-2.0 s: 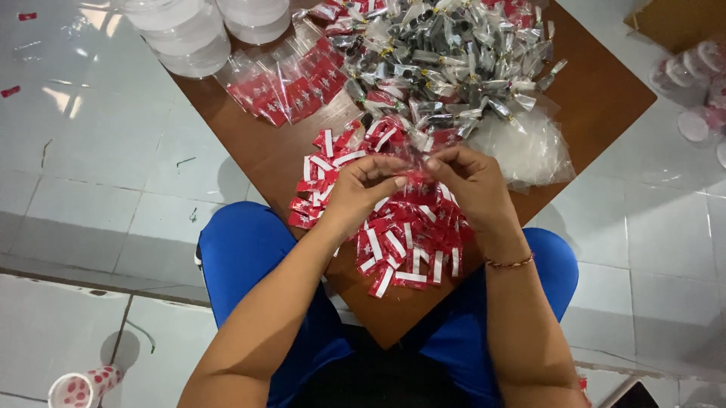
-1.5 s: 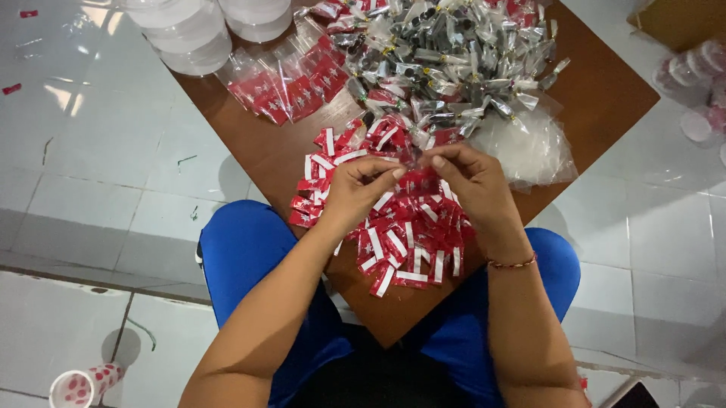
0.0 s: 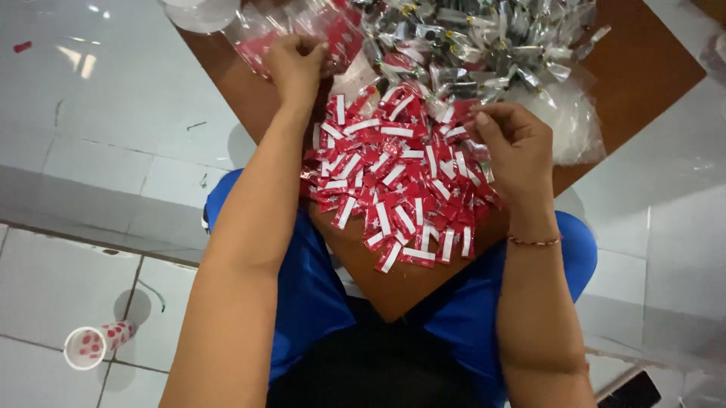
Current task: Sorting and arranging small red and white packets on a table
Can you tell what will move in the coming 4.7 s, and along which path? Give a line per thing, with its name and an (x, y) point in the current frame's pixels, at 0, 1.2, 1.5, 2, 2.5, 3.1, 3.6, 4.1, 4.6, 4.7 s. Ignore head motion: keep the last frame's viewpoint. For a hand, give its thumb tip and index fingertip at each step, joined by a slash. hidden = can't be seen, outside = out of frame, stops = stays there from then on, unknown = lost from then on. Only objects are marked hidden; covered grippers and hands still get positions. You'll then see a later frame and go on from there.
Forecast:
small clear plastic bag: hidden hidden (513, 118) (436, 121) (404, 148) (408, 147) (402, 146) (403, 147) (403, 148) (396, 149)
left hand: (326, 44)/(325, 49) (373, 111)/(372, 99) (398, 126)/(397, 115) (404, 122)/(401, 105) (402, 126)/(415, 143) (398, 131)/(409, 153) (389, 126)/(398, 148) (398, 131)/(407, 153) (396, 137)/(405, 163) (392, 137)/(402, 163)
right hand: (480, 117)/(474, 110) (489, 136)/(509, 122) (521, 120)/(522, 117) (468, 114)/(465, 110) (410, 139)/(408, 145) (421, 132)/(419, 134) (420, 132)/(415, 135) (404, 144)/(403, 148) (407, 138)/(408, 143) (398, 152)/(401, 155)

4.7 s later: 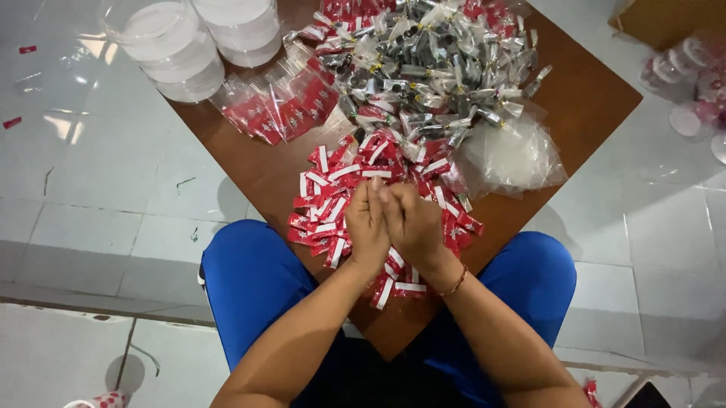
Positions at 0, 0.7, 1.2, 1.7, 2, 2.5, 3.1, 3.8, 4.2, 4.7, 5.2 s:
small clear plastic bag: (380, 193) (389, 195) (378, 190) (386, 193) (388, 193) (360, 190) (389, 204) (387, 193) (413, 191) (392, 205) (397, 201)
left hand: (375, 183)/(387, 205) (381, 182)/(390, 207) (372, 176)/(383, 199) (377, 183)/(390, 206) (377, 183)/(391, 207) (325, 168)/(349, 192) (396, 180)/(386, 190) (377, 171)/(383, 196) (399, 195)/(403, 184) (386, 174)/(395, 181) (388, 176)/(394, 185)
right hand: (382, 195)/(385, 197) (393, 180)/(395, 185) (384, 189)/(385, 196) (388, 183)/(391, 186) (394, 186)/(394, 190) (371, 200)/(369, 185) (398, 199)/(397, 177) (396, 176)/(395, 181) (420, 167)/(426, 162) (395, 178)/(396, 181) (400, 171)/(402, 173)

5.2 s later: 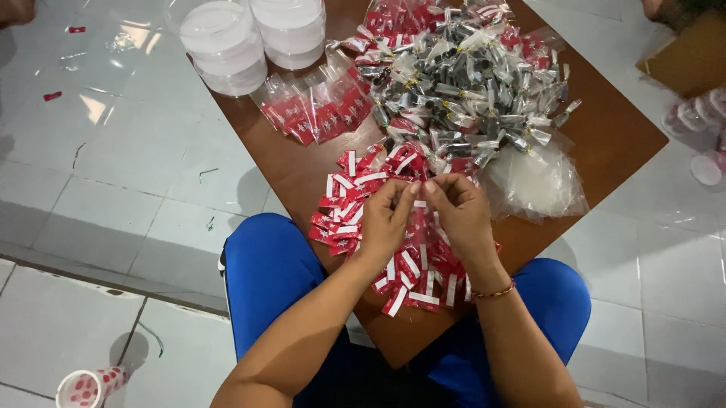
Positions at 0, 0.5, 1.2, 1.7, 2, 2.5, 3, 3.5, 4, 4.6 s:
small clear plastic bag: (421, 211) (412, 208) (413, 206) (425, 196) (423, 200) (412, 207) (410, 204) (409, 203) (425, 203) (414, 204)
left hand: (415, 185)/(419, 195) (407, 184)/(415, 195) (407, 186)/(416, 198) (414, 184)/(423, 185) (422, 189)/(417, 178) (410, 185)/(417, 200) (405, 186)/(411, 202) (404, 183)/(411, 202) (419, 195)/(425, 199) (410, 193)/(419, 205)
right hand: (427, 182)/(428, 184) (415, 194)/(414, 202) (416, 191)/(417, 195) (447, 181)/(435, 188) (435, 185)/(431, 191) (416, 190)/(417, 197) (413, 194)/(413, 199) (413, 191)/(412, 198) (431, 181)/(429, 191) (418, 192)/(418, 200)

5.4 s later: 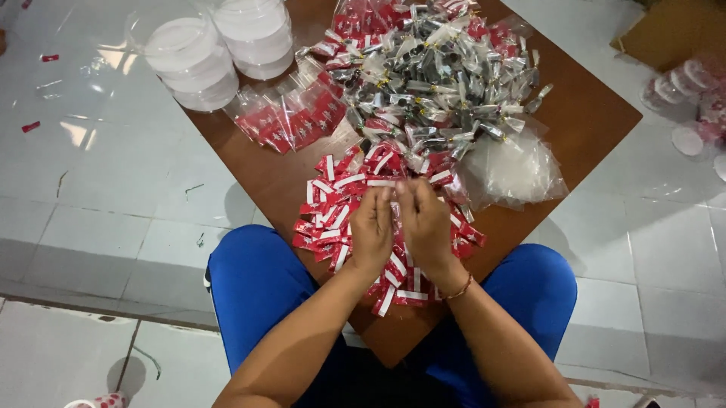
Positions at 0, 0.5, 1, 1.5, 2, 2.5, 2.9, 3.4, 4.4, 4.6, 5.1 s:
small clear plastic bag: (394, 202) (391, 202) (390, 204) (384, 186) (376, 196) (380, 199) (388, 190) (385, 195) (390, 210) (390, 203) (384, 205)
left hand: (389, 189)/(401, 200) (384, 191)/(396, 205) (377, 191)/(390, 210) (369, 187)/(379, 203) (370, 191)/(379, 209) (371, 189)/(383, 207) (366, 187)/(376, 208) (370, 181)/(382, 202) (383, 179)/(395, 169) (381, 178)/(394, 177) (374, 188)/(386, 200)
right hand: (399, 186)/(395, 197) (394, 189)/(393, 198) (392, 188)/(391, 194) (384, 192)/(390, 184) (381, 195)/(380, 196) (384, 194)/(384, 199) (408, 183)/(404, 189) (395, 186)/(395, 189) (390, 191)/(390, 197) (395, 189)/(395, 190) (385, 191)/(387, 195)

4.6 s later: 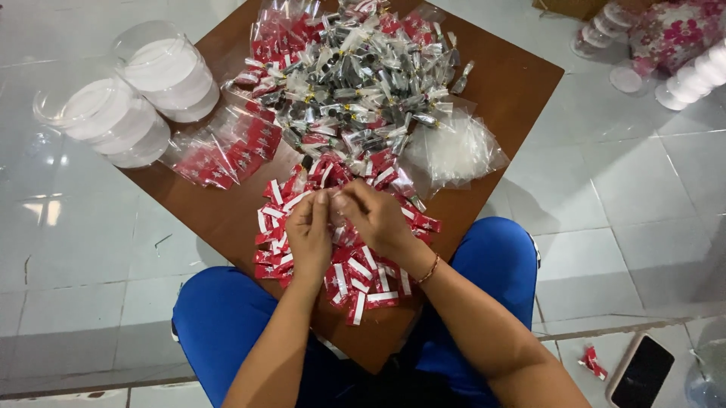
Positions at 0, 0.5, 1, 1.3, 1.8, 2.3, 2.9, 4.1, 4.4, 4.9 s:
small clear plastic bag: (336, 214) (334, 217) (333, 219) (334, 219) (331, 210) (339, 201) (337, 198) (322, 203) (322, 183) (358, 221)
left hand: (320, 192)/(334, 188) (320, 202)/(335, 211) (319, 204)/(334, 216) (322, 203)/(339, 215) (315, 199)/(322, 197) (331, 200)/(344, 215) (325, 199)/(342, 211) (290, 198)/(311, 205) (297, 193)/(310, 197) (358, 232)/(357, 200)
right hand: (336, 200)/(339, 200) (330, 203)/(333, 207) (329, 210)/(332, 213) (330, 205)/(332, 210) (336, 200)/(333, 204) (343, 196)/(345, 198) (349, 188)/(350, 195) (339, 204)/(337, 194) (343, 189)/(340, 185) (364, 232)/(352, 223)

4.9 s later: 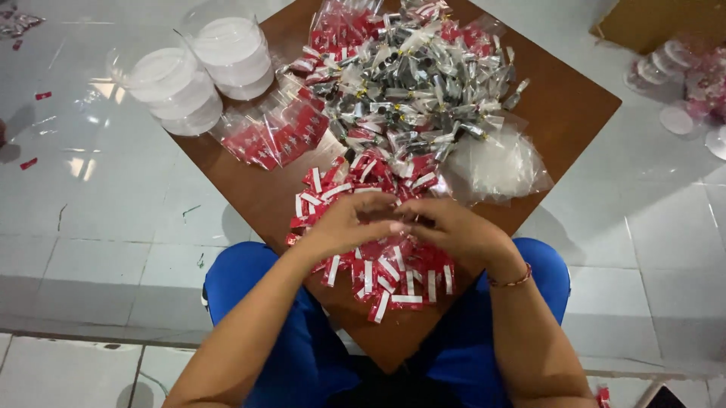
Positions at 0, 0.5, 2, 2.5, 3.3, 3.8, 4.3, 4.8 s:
small clear plastic bag: (397, 221) (356, 200) (341, 193) (345, 193) (352, 193) (373, 191) (375, 198) (377, 201)
small red and white packet: hidden hidden (428, 164) (431, 165) (433, 149) (434, 155) (393, 179) (386, 190)
left hand: (398, 232)/(398, 200) (352, 185)/(358, 178) (334, 178)/(337, 174) (341, 181)/(343, 176) (345, 185)/(350, 179) (370, 195)/(373, 182) (372, 200)/(374, 185) (373, 203)/(378, 187)
right hand: (401, 233)/(390, 222) (438, 173)/(435, 166) (438, 167)/(438, 158) (443, 161)/(445, 158) (433, 149)/(436, 143) (427, 160)/(430, 149) (400, 182)/(400, 172) (394, 188)/(389, 184)

